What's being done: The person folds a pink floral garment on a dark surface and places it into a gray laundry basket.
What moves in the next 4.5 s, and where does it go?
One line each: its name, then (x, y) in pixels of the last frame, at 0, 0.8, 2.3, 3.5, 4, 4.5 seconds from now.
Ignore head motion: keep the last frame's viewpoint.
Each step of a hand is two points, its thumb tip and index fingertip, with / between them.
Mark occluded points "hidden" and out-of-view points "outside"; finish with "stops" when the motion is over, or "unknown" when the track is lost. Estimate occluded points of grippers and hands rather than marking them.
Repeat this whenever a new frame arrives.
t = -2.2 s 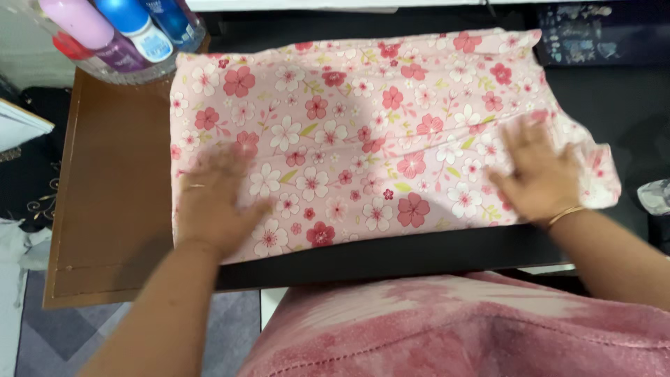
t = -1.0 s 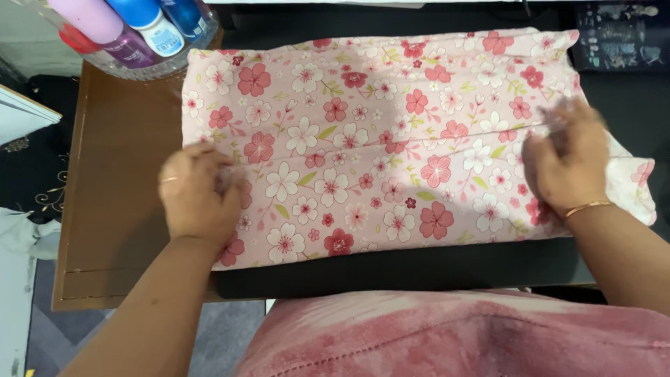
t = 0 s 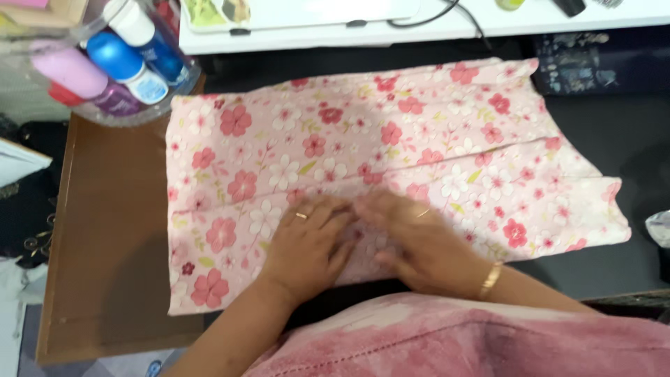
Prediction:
pink floral garment: (375, 176) (375, 176) (375, 176) (357, 184) (369, 183) (367, 215)
left hand: (351, 240)/(351, 213) (212, 240)/(198, 187) (297, 342)/(304, 303) (236, 143)/(238, 106) (187, 116)/(185, 101) (204, 183)/(210, 178)
right hand: (380, 259)/(365, 209) (480, 165)/(510, 116) (557, 305)/(540, 274) (484, 105)/(490, 60) (510, 77)/(511, 64) (543, 171)/(538, 164)

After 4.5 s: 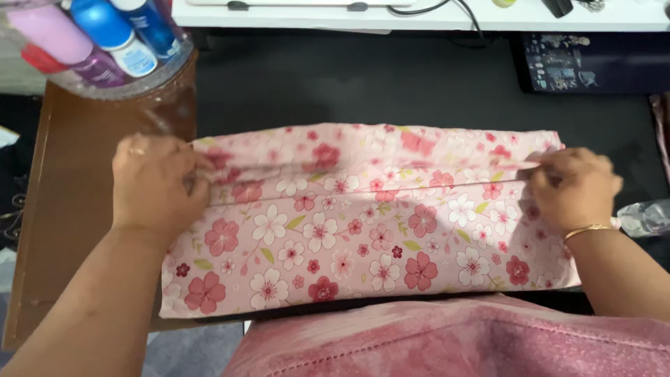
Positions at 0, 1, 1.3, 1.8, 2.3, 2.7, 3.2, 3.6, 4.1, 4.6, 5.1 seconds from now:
pink floral garment: (366, 215) (366, 209) (371, 222) (380, 220) (382, 212) (380, 207) (372, 207) (376, 213) (375, 231) (382, 217) (382, 217)
left hand: (200, 175)/(207, 169) (171, 166)/(179, 151) (172, 193)/(181, 186) (288, 188)/(277, 146) (281, 178)/(264, 140) (307, 184)/(302, 141) (271, 177)/(290, 149) (189, 164)/(206, 150) (213, 223)/(216, 209) (349, 194)/(343, 149) (255, 178)/(230, 145)
right hand: (541, 177)/(537, 170) (486, 170)/(485, 126) (554, 188)/(528, 154) (490, 163)/(507, 111) (447, 169)/(471, 125) (485, 169)/(496, 131) (482, 171)/(478, 140) (523, 141)/(532, 130) (562, 211)/(547, 188) (385, 190)/(391, 134) (498, 163)/(532, 129)

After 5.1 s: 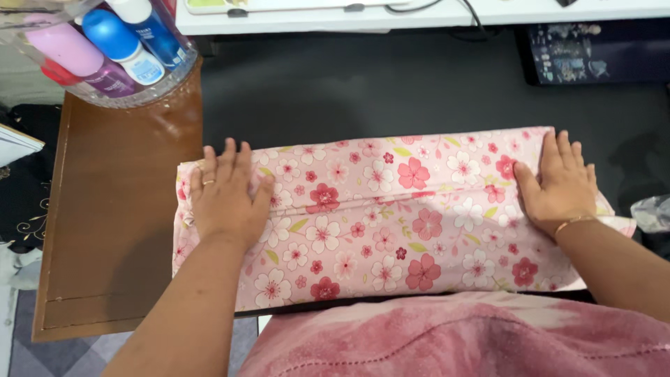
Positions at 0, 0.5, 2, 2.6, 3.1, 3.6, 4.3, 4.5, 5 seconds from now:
pink floral garment: (387, 218) (387, 218) (391, 194) (361, 201) (355, 213) (342, 225) (328, 222) (334, 224) (325, 214)
left hand: (269, 179)/(243, 144) (376, 203)/(368, 146) (564, 178)/(550, 120) (558, 130)/(550, 112) (443, 173)/(447, 159) (410, 189)/(413, 170) (218, 190)/(249, 179) (271, 200)/(249, 169) (266, 141)/(256, 143)
right hand: (517, 167)/(553, 131) (643, 256)/outside (655, 248)/(627, 221) (566, 177)/(534, 209) (457, 260)/(445, 225) (465, 158)/(457, 139) (319, 155)/(324, 138) (323, 157)/(330, 134) (389, 122)/(386, 122)

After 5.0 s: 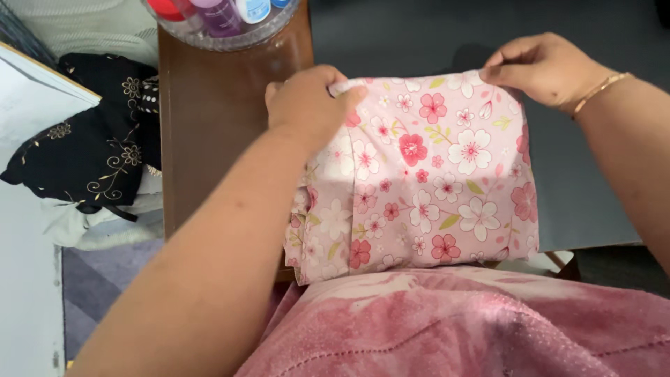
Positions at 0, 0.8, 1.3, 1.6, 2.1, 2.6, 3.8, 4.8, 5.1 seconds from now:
pink floral garment: (414, 176) (427, 170) (439, 166) (439, 166) (458, 144) (481, 148) (479, 155) (443, 184) (434, 193)
left hand: (363, 93)/(347, 96) (341, 94)/(328, 90) (435, 193)/(440, 118) (410, 183)/(390, 88) (485, 268)/(530, 203) (449, 243)/(499, 191) (491, 209)/(491, 166) (408, 91)/(387, 89) (384, 102)/(361, 124)
right hand: (492, 74)/(486, 76) (498, 52)/(524, 63) (443, 153)/(474, 92) (460, 155)/(516, 78) (537, 229)/(572, 177) (570, 231)/(584, 204) (483, 191)/(509, 140) (549, 77)/(537, 76) (519, 102)/(526, 110)

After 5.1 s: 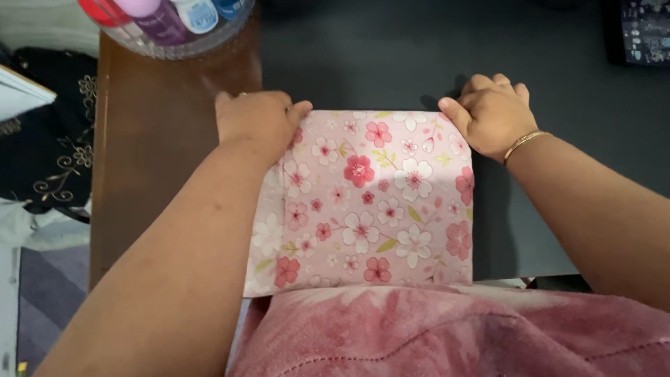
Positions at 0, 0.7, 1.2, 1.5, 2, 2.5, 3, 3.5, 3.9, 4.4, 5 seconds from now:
pink floral garment: (364, 199) (368, 199) (396, 196) (410, 212) outside (486, 174) (442, 177) (449, 191) (451, 200) (452, 173) (461, 141)
left hand: (306, 108)/(287, 130) (368, 178)/(347, 105) (433, 197)/(428, 161) (444, 221)/(424, 179) (537, 125)/(551, 125) (407, 190)/(380, 168) (361, 159)/(323, 110) (386, 153)/(387, 111) (480, 119)/(446, 95) (472, 102)/(463, 60) (433, 192)/(439, 127)
right hand: (444, 107)/(455, 115) (421, 176)/(475, 110) (471, 198)/(481, 185) (498, 225)/(496, 169) (662, 164)/outside (440, 247)/(429, 201) (549, 222)/(588, 199) (526, 265)/(543, 276) (549, 254)/(538, 275) (563, 266)/(546, 277) (559, 211)/(569, 208)

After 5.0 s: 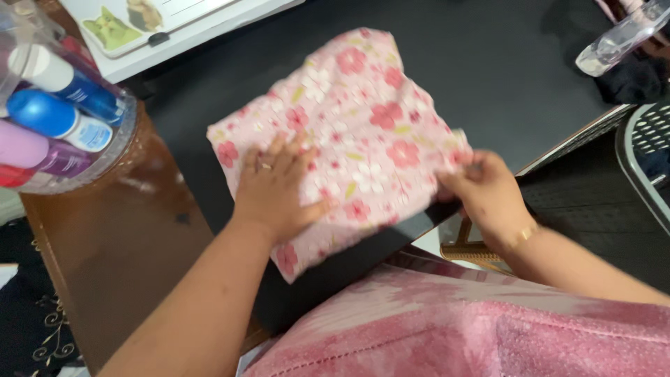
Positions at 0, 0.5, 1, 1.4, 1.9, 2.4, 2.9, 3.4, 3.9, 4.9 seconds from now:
pink floral garment: (337, 149) (319, 136) (333, 139) (329, 150) (321, 163) (313, 177) (322, 181) (328, 191) (330, 187) (308, 180)
left hand: (332, 205)/(312, 145) (309, 239)/(299, 223) (321, 255)/(327, 254) (297, 228)/(294, 218) (226, 152)/(202, 123) (171, 138)/(179, 152) (177, 151)/(173, 167) (192, 213)/(161, 215) (295, 270)/(240, 269) (394, 202)/(384, 176)
right hand: (441, 174)/(452, 166) (445, 110)/(448, 110) (461, 159)/(467, 157) (442, 150)/(450, 127) (341, 121)/(300, 66) (321, 89)/(344, 81) (323, 65)/(338, 62) (427, 73)/(415, 78) (457, 172)/(470, 185) (400, 211)/(391, 210)

